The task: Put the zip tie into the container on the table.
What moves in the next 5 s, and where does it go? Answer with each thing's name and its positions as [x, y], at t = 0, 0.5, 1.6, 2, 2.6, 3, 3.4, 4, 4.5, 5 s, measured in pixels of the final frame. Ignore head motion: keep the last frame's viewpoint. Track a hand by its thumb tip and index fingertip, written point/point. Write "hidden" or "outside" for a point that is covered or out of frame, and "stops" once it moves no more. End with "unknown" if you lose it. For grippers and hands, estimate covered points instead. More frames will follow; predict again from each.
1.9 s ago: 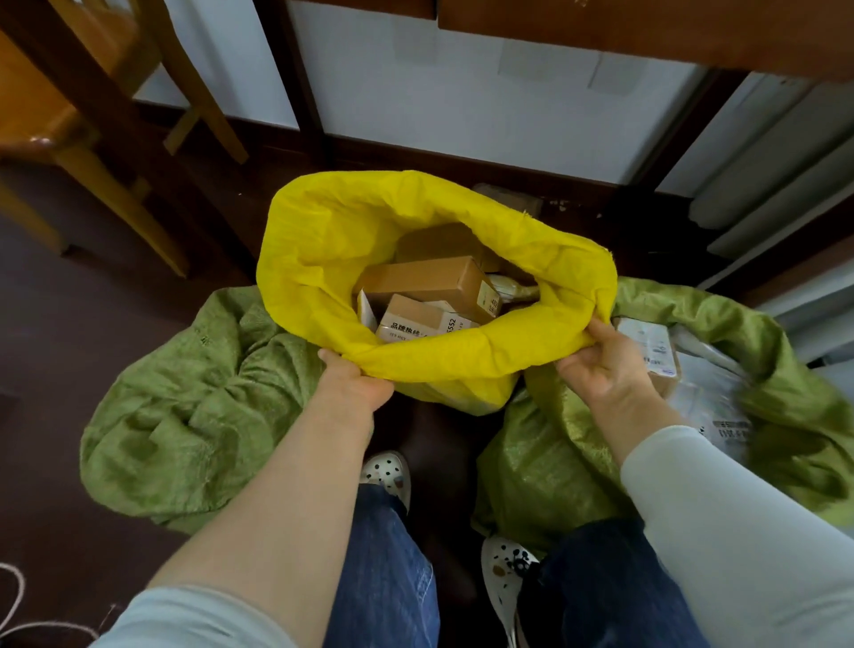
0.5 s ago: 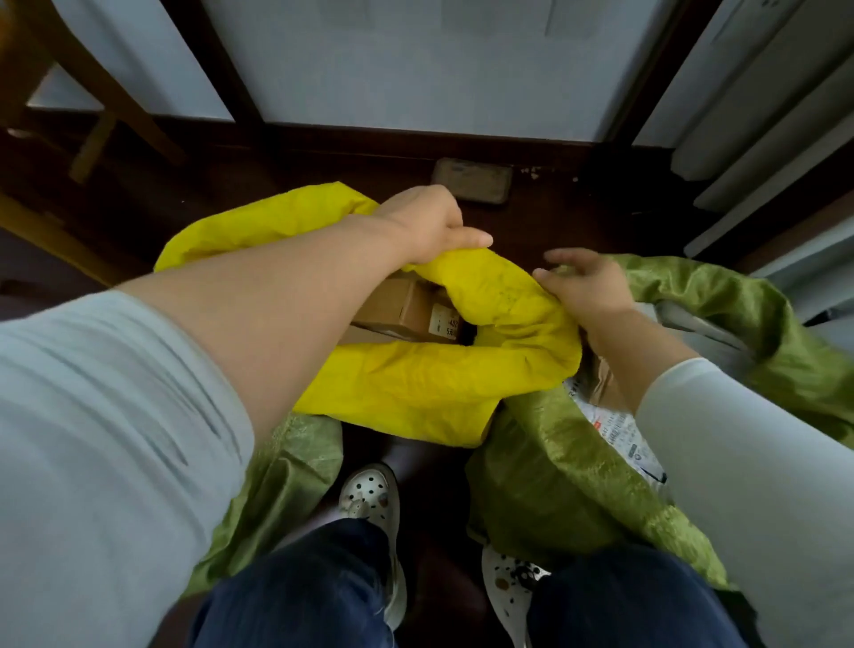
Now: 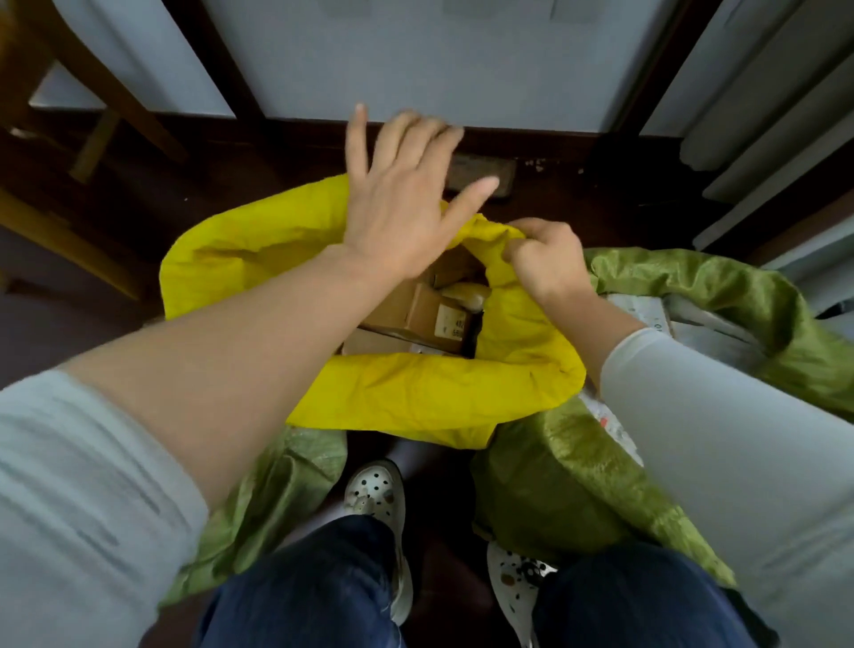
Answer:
yellow woven sack: [387, 327] [413, 342] [426, 346] [409, 350] [443, 330] [436, 322] [437, 284] [408, 294] [409, 300] [399, 301]
left hand: [491, 182]/[447, 130] [413, 215]/[394, 241] [334, 281]/[324, 273] [328, 276]/[329, 277] [297, 327]/[274, 288] [307, 307]/[320, 312] [287, 293]/[318, 297] [275, 301]/[280, 336] [351, 376]/[376, 385] [342, 392]/[371, 372]
right hand: [507, 247]/[488, 233] [527, 241]/[525, 222] [450, 211]/[442, 220] [367, 284]/[316, 227] [435, 225]/[417, 215] [397, 246]/[387, 210] [393, 376]/[371, 360] [451, 341]/[495, 305] [502, 369]/[494, 361] [502, 344]/[474, 338]

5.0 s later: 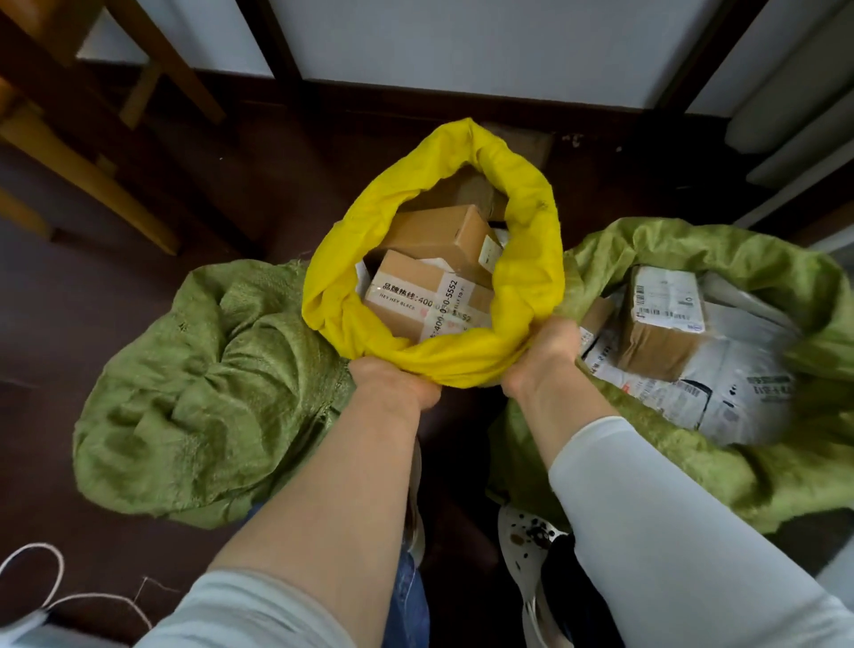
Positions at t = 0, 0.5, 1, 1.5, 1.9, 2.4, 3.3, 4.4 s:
yellow woven sack: [438, 261] [445, 260] [462, 277] [463, 288] [446, 317] [439, 314] [441, 333] [434, 296]
left hand: [378, 345]/[405, 329] [397, 265]/[354, 221] [528, 232]/[551, 191] [517, 226]/[506, 222] [531, 201]/[502, 209] [471, 224]/[468, 178] [434, 222]/[407, 201] [356, 205]/[346, 226]
right hand: [537, 307]/[508, 301] [487, 279]/[567, 224] [558, 249]/[545, 242] [586, 254]/[583, 261] [499, 254]/[536, 209] [539, 241]/[536, 243] [490, 197]/[487, 204] [512, 245]/[530, 216]

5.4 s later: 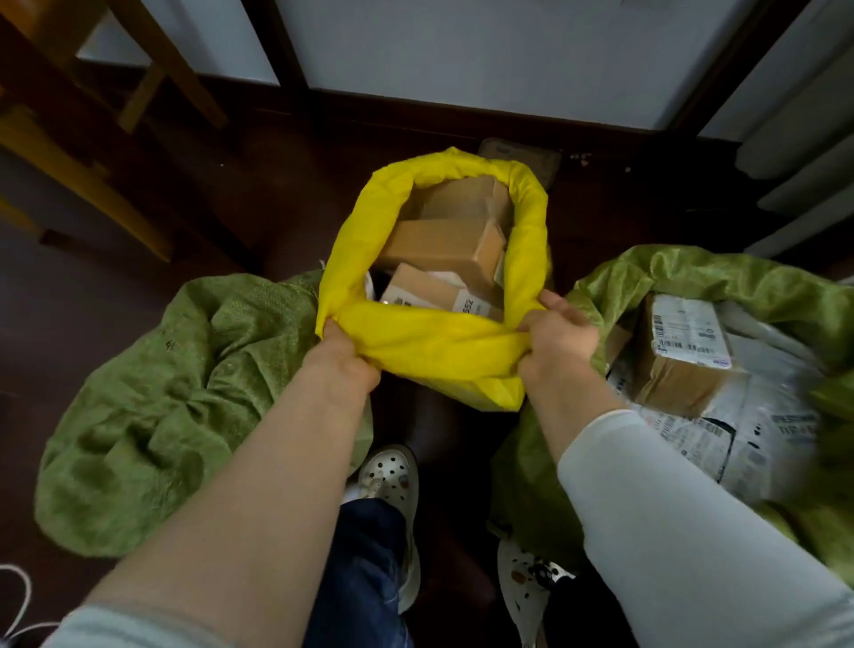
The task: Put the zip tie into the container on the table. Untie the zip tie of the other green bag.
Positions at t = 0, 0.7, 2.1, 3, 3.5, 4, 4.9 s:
yellow woven sack: [440, 281] [443, 290] [441, 297] [457, 283] stops
green woven sack: [187, 401] [187, 401] [187, 401] [187, 401] [198, 424] [223, 411] [231, 408]
left hand: [333, 312]/[356, 328] [378, 285]/[370, 260] [391, 353]/[392, 286] [190, 400]/[178, 353] [204, 428]/[198, 385] [226, 466]/[130, 405] [127, 356]/[139, 358]
right hand: [529, 331]/[543, 296] [472, 323]/[470, 305] [503, 393]/[531, 289] [239, 435]/[284, 349] [251, 412]/[283, 358] [235, 406]/[265, 334] [193, 414]/[230, 314]

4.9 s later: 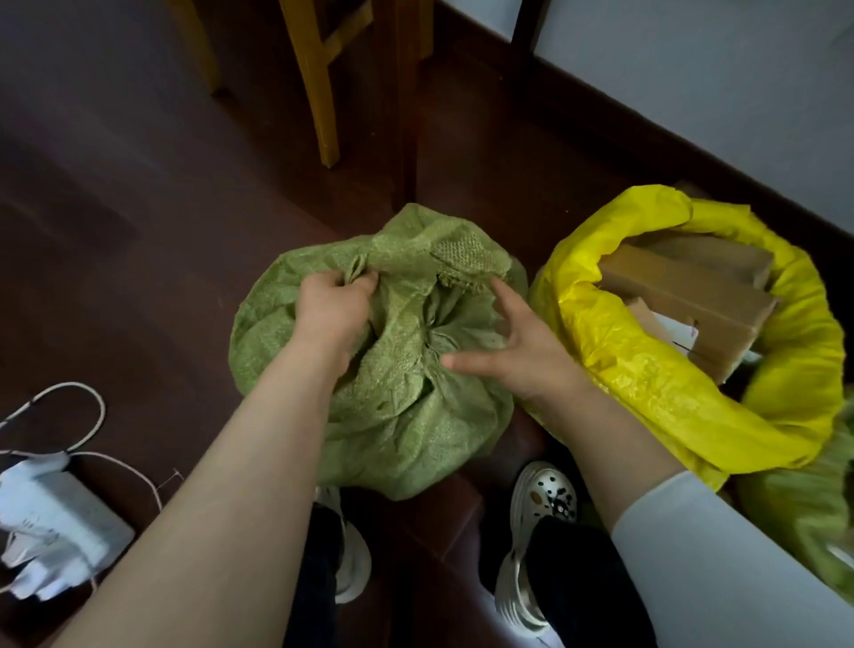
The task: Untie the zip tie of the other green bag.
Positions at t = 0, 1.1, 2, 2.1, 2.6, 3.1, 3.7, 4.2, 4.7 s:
green woven sack: [387, 347] [421, 350] [412, 330] [412, 335] [414, 343] [417, 330] [418, 338] [422, 328] [428, 326]
white zip tie: hidden [453, 335] [444, 307] [443, 304] [438, 289] [456, 274] [463, 282] [469, 289] [462, 296]
left hand: [379, 267]/[379, 273] [467, 270]/[445, 241] [386, 180]/[381, 170] [430, 201]/[441, 188] [464, 310]/[453, 258] [472, 291]/[453, 253] [450, 251]/[479, 235] [478, 304]/[457, 282] [465, 303]/[457, 274]
right hand: [439, 359]/[488, 269] [495, 288]/[507, 237] [438, 306]/[467, 259] [447, 293]/[463, 264] [480, 282]/[477, 280] [438, 328]/[467, 287] [460, 335]/[458, 287] [472, 325]/[488, 293] [497, 276]/[481, 264]

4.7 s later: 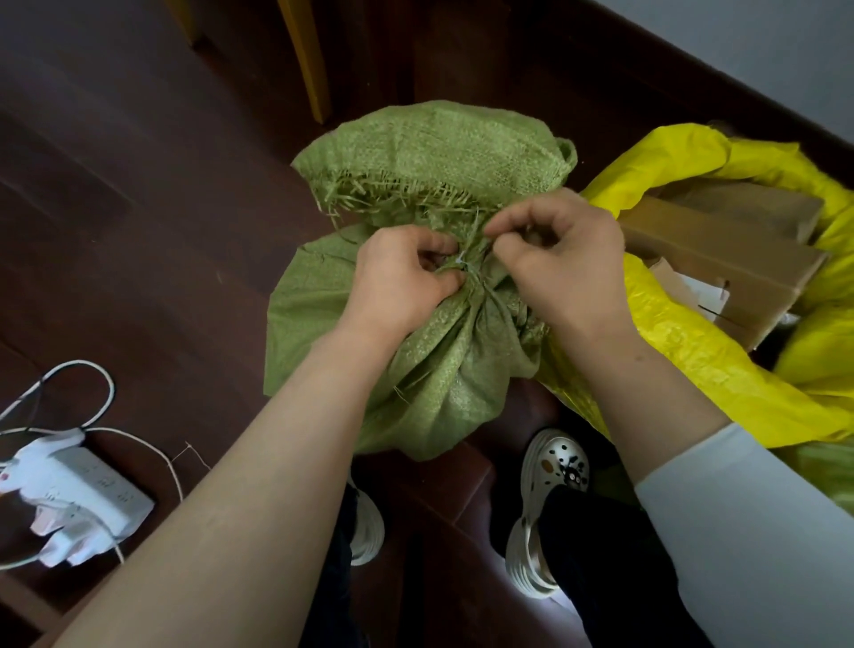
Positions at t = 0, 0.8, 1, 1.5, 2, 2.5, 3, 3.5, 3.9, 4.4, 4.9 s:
green woven sack: [430, 294] [441, 284] [435, 283] [442, 286] [443, 271] [443, 287] [444, 274] [441, 273] [438, 275] [440, 278] [440, 284]
white zip tie: [462, 262] [466, 263] [467, 261] [471, 284] [477, 270] [472, 283] [477, 268] [474, 262] [468, 262] [468, 266] [470, 269]
left hand: [466, 269]/[456, 236] [462, 279]/[469, 228] [460, 271]/[480, 231] [476, 295]/[469, 254] [481, 267]/[480, 262] [473, 290]/[476, 273] [482, 270]/[484, 265] [473, 261]/[470, 259] [470, 255]/[465, 249] [467, 258]/[467, 243] [468, 267]/[474, 253]
right hand: [500, 237]/[481, 224] [478, 254]/[473, 253] [478, 254]/[472, 252] [471, 283]/[469, 273] [473, 273]/[480, 262] [468, 287]/[475, 280] [473, 275]/[485, 275] [477, 252]/[471, 254] [472, 256]/[473, 252] [473, 261]/[469, 248] [475, 254]/[474, 251]

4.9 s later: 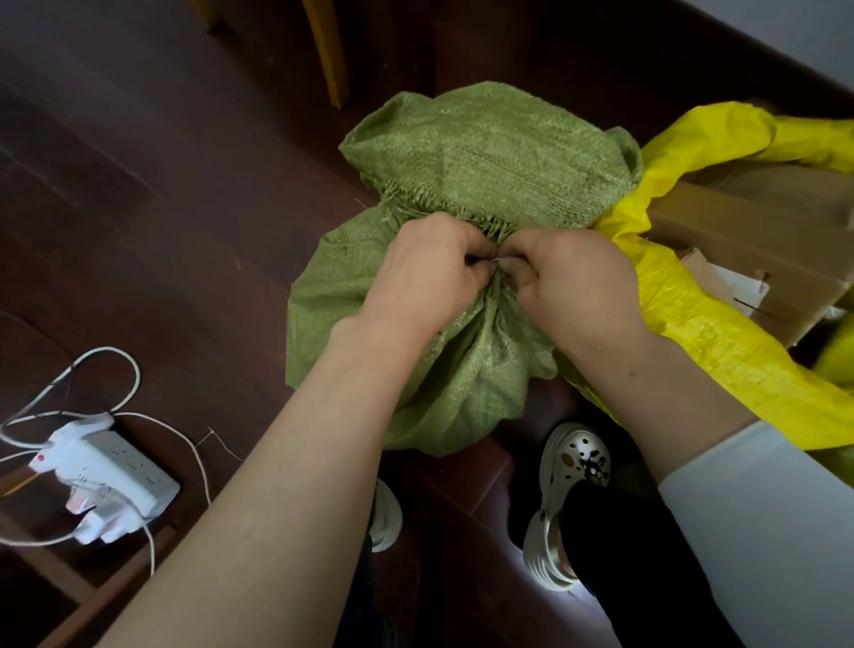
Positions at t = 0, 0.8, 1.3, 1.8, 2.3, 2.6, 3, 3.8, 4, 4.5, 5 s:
white zip tie: [496, 259] [495, 254] [490, 241] [496, 231] [493, 244] [507, 244] [501, 252] [499, 247] [504, 244] [498, 250] [497, 236]
left hand: [495, 257]/[501, 242] [487, 245]/[488, 242] [489, 235]/[489, 225] [492, 228]/[494, 220] [497, 244]/[498, 238] [493, 243]/[497, 233] [504, 249]/[504, 239] [500, 245]/[499, 229] [505, 240]/[502, 232] [491, 249]/[501, 220] [503, 233]/[505, 215]
right hand: [503, 243]/[500, 240] [493, 243]/[500, 241] [492, 243]/[489, 252] [502, 235]/[498, 241] [501, 231]/[514, 221] [554, 187]/[517, 184] [501, 241]/[497, 232] [499, 251]/[497, 253] [504, 237]/[504, 238] [497, 259]/[497, 255] [493, 242]/[497, 242]

